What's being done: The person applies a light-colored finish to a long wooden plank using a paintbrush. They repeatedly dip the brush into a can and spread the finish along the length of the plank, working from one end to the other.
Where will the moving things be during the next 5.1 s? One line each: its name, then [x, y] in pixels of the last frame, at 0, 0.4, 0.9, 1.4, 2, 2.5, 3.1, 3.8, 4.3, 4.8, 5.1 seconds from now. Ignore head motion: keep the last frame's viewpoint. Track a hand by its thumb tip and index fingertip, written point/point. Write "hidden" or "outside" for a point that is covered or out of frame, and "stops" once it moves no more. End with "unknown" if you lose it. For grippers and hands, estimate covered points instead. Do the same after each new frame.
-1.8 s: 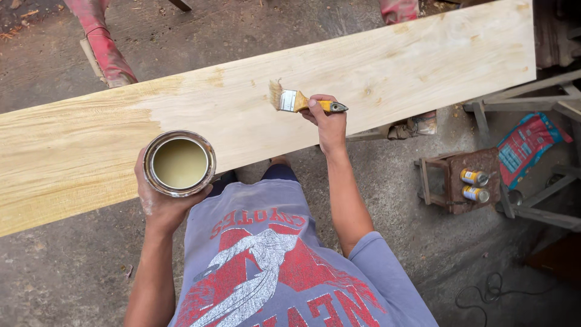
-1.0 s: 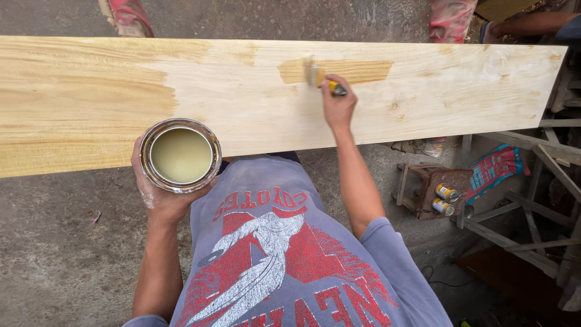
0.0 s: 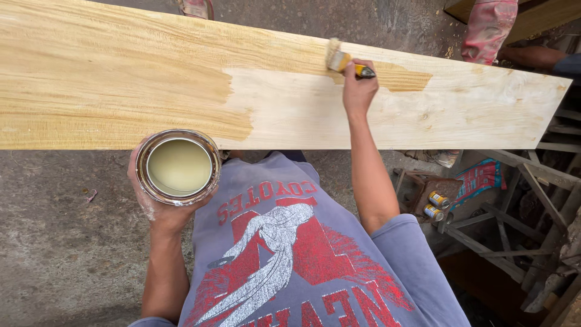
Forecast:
yellow-handled paintbrush: [349, 64] [251, 48] [361, 65] [402, 72] [461, 77] [469, 93] [449, 94] [216, 73] [342, 85] [138, 19] [268, 34]
open metal can of wood finish: [179, 167] [206, 156] [259, 150] [292, 150] [314, 158] [326, 163] [275, 184] [120, 245] [113, 237] [113, 259] [125, 243]
left hand: [217, 186]/[140, 149] [243, 178]/[178, 140] [285, 175]/[236, 137] [315, 177]/[276, 139] [333, 183]/[312, 150] [345, 187]/[323, 155] [304, 198]/[251, 181] [166, 252]/[82, 249] [156, 247]/[74, 235] [156, 261]/[68, 261] [167, 249]/[82, 234]
right hand: [350, 63]/[350, 62] [251, 51]/[254, 46] [363, 66]/[363, 64] [404, 75]/[407, 72] [461, 82]/[461, 80] [458, 96]/[460, 92] [449, 92]/[451, 90] [214, 72]/[217, 67] [340, 76]/[343, 81] outside/[155, 9] [265, 28]/[271, 31]

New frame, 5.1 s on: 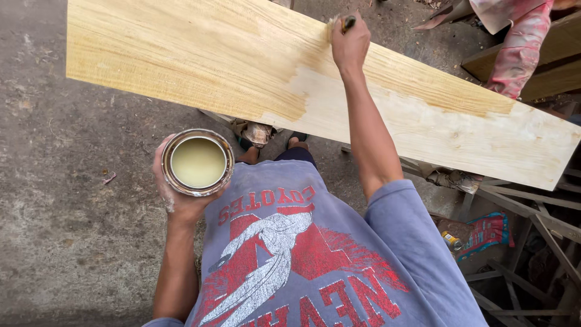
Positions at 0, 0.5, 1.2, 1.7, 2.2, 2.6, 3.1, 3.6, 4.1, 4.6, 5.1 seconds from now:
yellow-handled paintbrush: [343, 25] [339, 151] [384, 154] [423, 130] [395, 124] [467, 133] [356, 101] [270, 81] [286, 69] [388, 98] [439, 110]
open metal can of wood finish: [198, 163] [290, 137] [322, 141] [313, 122] [330, 125] [311, 122] [226, 114] [207, 117] [219, 119] [261, 121] [306, 130]
left hand: [231, 182]/[166, 141] [295, 161]/[274, 107] [323, 161]/[312, 110] [331, 151]/[294, 107] [349, 153]/[318, 115] [333, 150]/[290, 108] [257, 143]/[199, 95] [238, 147]/[179, 98] [247, 153]/[195, 101] [281, 152]/[243, 104] [322, 160]/[298, 117]
right hand: [342, 18]/[346, 22] [336, 150]/[342, 144] [386, 153]/[387, 148] [428, 132]/[426, 129] [399, 130]/[402, 127] [465, 131]/[467, 129] [358, 102]/[357, 100] [271, 87]/[274, 83] [286, 76]/[289, 72] [387, 96]/[389, 94] [439, 107]/[439, 106]

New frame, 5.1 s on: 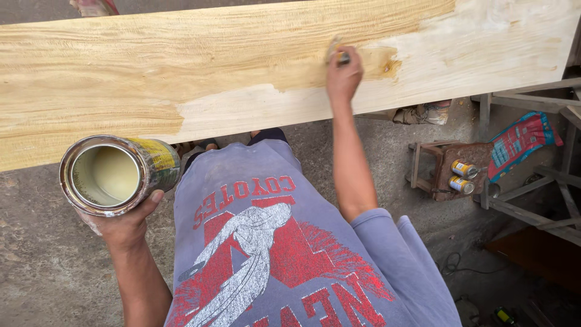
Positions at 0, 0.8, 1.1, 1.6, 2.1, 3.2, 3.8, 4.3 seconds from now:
yellow-handled paintbrush: [339, 55] [287, 98] [187, 151] [75, 221] [88, 222] [266, 128] [249, 140] [151, 165]
open metal can of wood finish: [116, 174] [108, 177] [90, 172] [82, 198] [85, 214] [76, 198] [85, 203] [43, 230]
left hand: [161, 192]/[98, 164] [157, 192]/[70, 171] [131, 192]/[42, 162] [115, 212]/[26, 183] [115, 223]/[31, 200] [120, 216]/[39, 183] [131, 222]/[49, 191] [94, 244]/[2, 224]
right hand: [335, 52]/[337, 50] [286, 100]/[290, 94] [185, 151]/[190, 141] [69, 224]/[73, 213] [83, 221]/[79, 213] [268, 127]/[271, 123] [251, 146]/[253, 141] [150, 169]/[151, 162]

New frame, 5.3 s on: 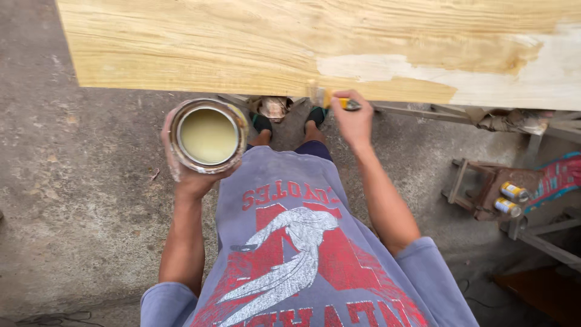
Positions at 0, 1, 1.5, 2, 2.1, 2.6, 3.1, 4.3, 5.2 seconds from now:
yellow-handled paintbrush: [333, 100] [432, 82] [275, 69] [311, 65] [349, 63] [374, 67] [498, 82] [487, 96] [336, 73]
open metal can of wood finish: [208, 135] [217, 123] [219, 116] [230, 117] [235, 117] [302, 112] [347, 101] [370, 120] [238, 180]
left hand: [242, 160]/[173, 110] [250, 153]/[187, 106] [253, 147]/[190, 94] [259, 147]/[203, 93] [265, 148]/[209, 94] [326, 145]/[290, 101] [365, 139]/[345, 93] [388, 152]/[363, 109] [275, 194]/[201, 176]
right hand: [329, 95]/[329, 92] [435, 78]/[438, 78] [281, 76]/[283, 71] [318, 65]/[319, 66] [350, 63]/[351, 64] [377, 74]/[377, 63] [495, 80]/[494, 81] [478, 105]/[486, 93] [331, 78]/[333, 72]

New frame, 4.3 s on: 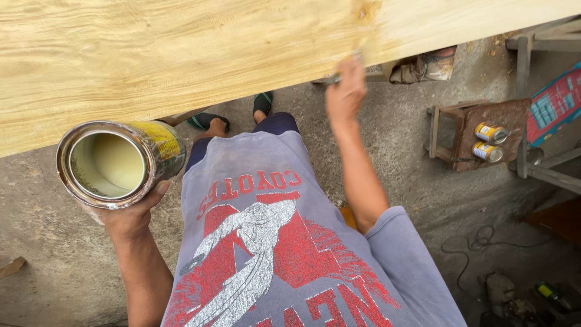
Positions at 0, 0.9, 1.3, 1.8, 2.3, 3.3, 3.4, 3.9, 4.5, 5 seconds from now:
yellow-handled paintbrush: [346, 67] [144, 97] [168, 110] [119, 100] [122, 102] [375, 303] [375, 299] [406, 218] [493, 110] outside
open metal can of wood finish: [118, 163] [15, 250] [10, 256] [6, 286] [42, 260] [298, 233] [315, 232] [370, 196] [392, 86] [376, 44]
left hand: [167, 185]/[106, 154] [64, 253]/outside [54, 264]/outside [44, 288]/outside [81, 263]/[5, 269] [301, 246]/[288, 215] [315, 246]/[310, 215] [358, 210]/[371, 173] [383, 119]/[391, 48] [396, 84]/[345, 26]
right hand: [342, 79]/[341, 64] [144, 103]/[138, 97] [168, 109]/[173, 107] [119, 106]/[119, 104] [117, 105]/[119, 102] [379, 307]/[388, 293] [376, 304]/[385, 291] [403, 218]/[413, 210] [504, 111]/[509, 105] outside

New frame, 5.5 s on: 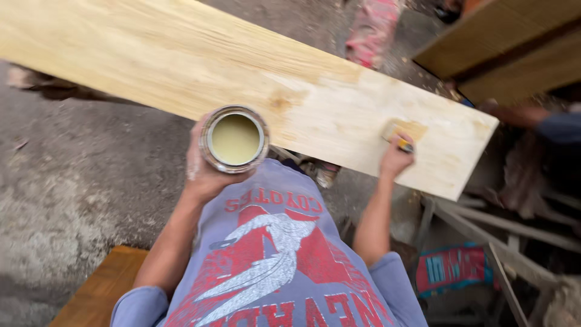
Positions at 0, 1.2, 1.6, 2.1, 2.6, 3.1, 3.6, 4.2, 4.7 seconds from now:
yellow-handled paintbrush: [399, 139] [253, 87] [410, 112] [425, 104] [426, 92] [465, 115] [364, 150] [344, 260] [317, 228]
open metal can of wood finish: [235, 139] [163, 136] [169, 124] [181, 126] [195, 129] [225, 135] [290, 120] [308, 167] [295, 180]
left hand: [251, 174]/[211, 117] [196, 163]/[138, 116] [199, 154]/[147, 107] [209, 158]/[163, 111] [219, 164]/[190, 117] [245, 170]/[226, 124] [282, 154]/[287, 95] [284, 185]/[325, 151] [277, 198]/[312, 153]
right hand: [396, 138]/[399, 135] [252, 89]/[257, 85] [412, 105]/[413, 106] [429, 100]/[433, 99] [425, 86]/[424, 86] [458, 113]/[462, 111] [361, 151]/[366, 149] [344, 266]/[348, 263] [317, 230]/[327, 230]

